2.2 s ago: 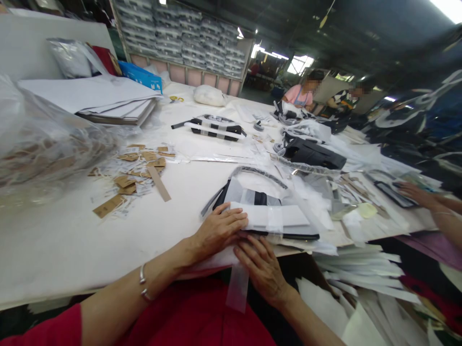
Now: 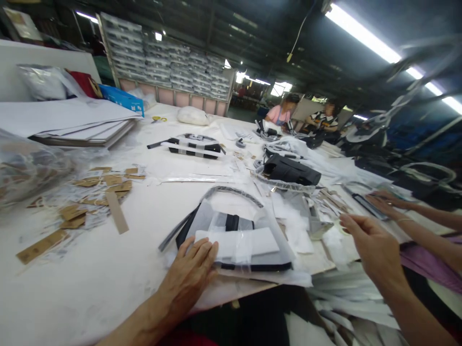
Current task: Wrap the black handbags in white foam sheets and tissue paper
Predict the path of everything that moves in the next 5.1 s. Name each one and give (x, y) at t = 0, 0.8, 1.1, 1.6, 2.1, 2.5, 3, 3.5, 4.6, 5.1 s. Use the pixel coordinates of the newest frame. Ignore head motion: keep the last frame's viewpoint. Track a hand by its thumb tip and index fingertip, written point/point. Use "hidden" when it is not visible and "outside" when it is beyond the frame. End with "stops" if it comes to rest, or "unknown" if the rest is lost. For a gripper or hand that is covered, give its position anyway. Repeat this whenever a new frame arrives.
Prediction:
translucent tissue paper strip: (215, 231) (216, 239) (207, 253) (194, 308) (203, 268) (210, 240) (214, 240) (217, 237) stops
left hand: (214, 260)/(222, 246) (208, 264)/(217, 243) (206, 245)/(211, 247) (223, 262)/(217, 260) (209, 271)/(208, 278) (205, 266)/(207, 236) (210, 265)/(218, 257) (218, 268)/(225, 251) (216, 270)/(225, 256) (216, 266)/(227, 253)
right hand: (338, 214)/(338, 217) (226, 238)/(221, 230) (223, 274)/(219, 287) (191, 336)/outside (202, 264)/(202, 274) (214, 231)/(215, 237) (217, 230)/(219, 235) (247, 211)/(248, 214) (325, 208)/(327, 209) unknown

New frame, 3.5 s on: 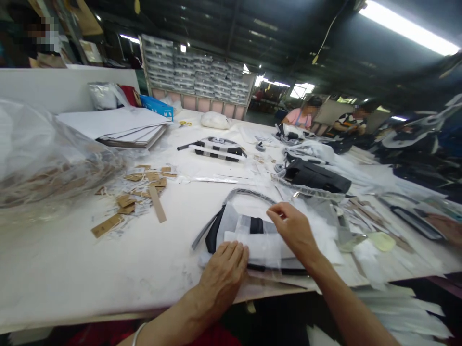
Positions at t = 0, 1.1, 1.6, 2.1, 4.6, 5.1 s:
black handbag with white foam wrapping: (256, 240) (256, 240) (256, 240) (256, 240) (256, 240) (264, 233)
left hand: (243, 264)/(249, 249) (242, 266)/(250, 254) (242, 262)/(252, 251) (244, 266)/(251, 250) (253, 259)/(263, 247) (252, 252)/(273, 233)
right hand: (272, 213)/(272, 216) (354, 218)/(356, 219) unknown

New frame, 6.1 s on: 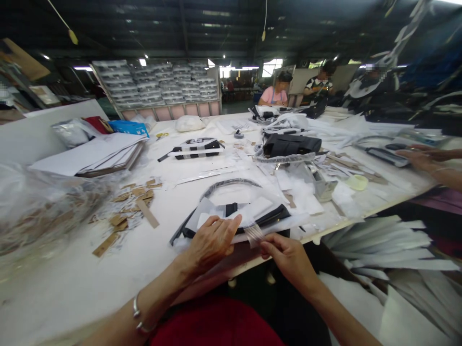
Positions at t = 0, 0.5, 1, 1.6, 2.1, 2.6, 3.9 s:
black handbag with white foam wrapping: (235, 217) (236, 224) (236, 224) (236, 224) (235, 225) (237, 227) (237, 221)
left hand: (226, 237)/(240, 219) (231, 251)/(240, 235) (232, 253)/(240, 238) (230, 254)/(239, 239) (217, 233)/(214, 219) (210, 222)/(215, 220) (201, 210)/(199, 199)
right hand: (260, 242)/(261, 250) (273, 247)/(269, 246) (257, 236)/(256, 228) (261, 228)/(263, 229) (250, 217)/(252, 214) (259, 229)/(259, 220) (267, 206)/(267, 207)

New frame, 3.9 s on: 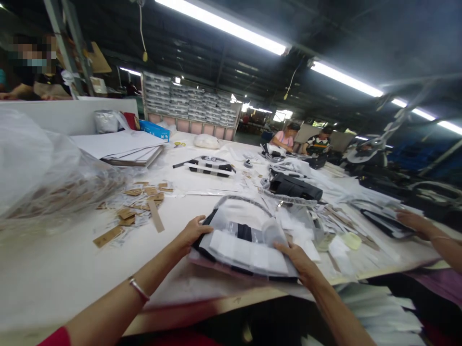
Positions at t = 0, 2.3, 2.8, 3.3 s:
black handbag with white foam wrapping: (242, 246) hidden (241, 229) (244, 252)
translucent tissue paper strip: (227, 244) hidden (229, 222) hidden

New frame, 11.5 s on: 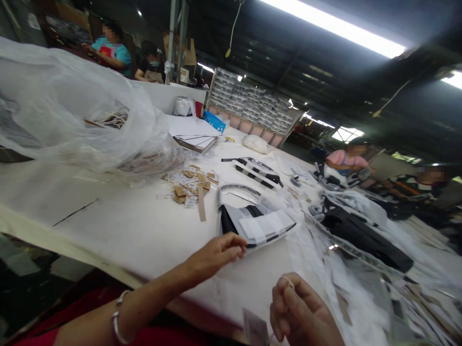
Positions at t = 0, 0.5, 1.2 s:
black handbag with white foam wrapping: (254, 224) (258, 229) (277, 260)
hang tag with string: (256, 329) (241, 254) hidden
left hand: (242, 251)/(244, 248) (228, 209)/(225, 206) (246, 221)/(247, 219)
right hand: (278, 273)/(273, 279) (238, 215)/(237, 216) (242, 224)/(243, 229)

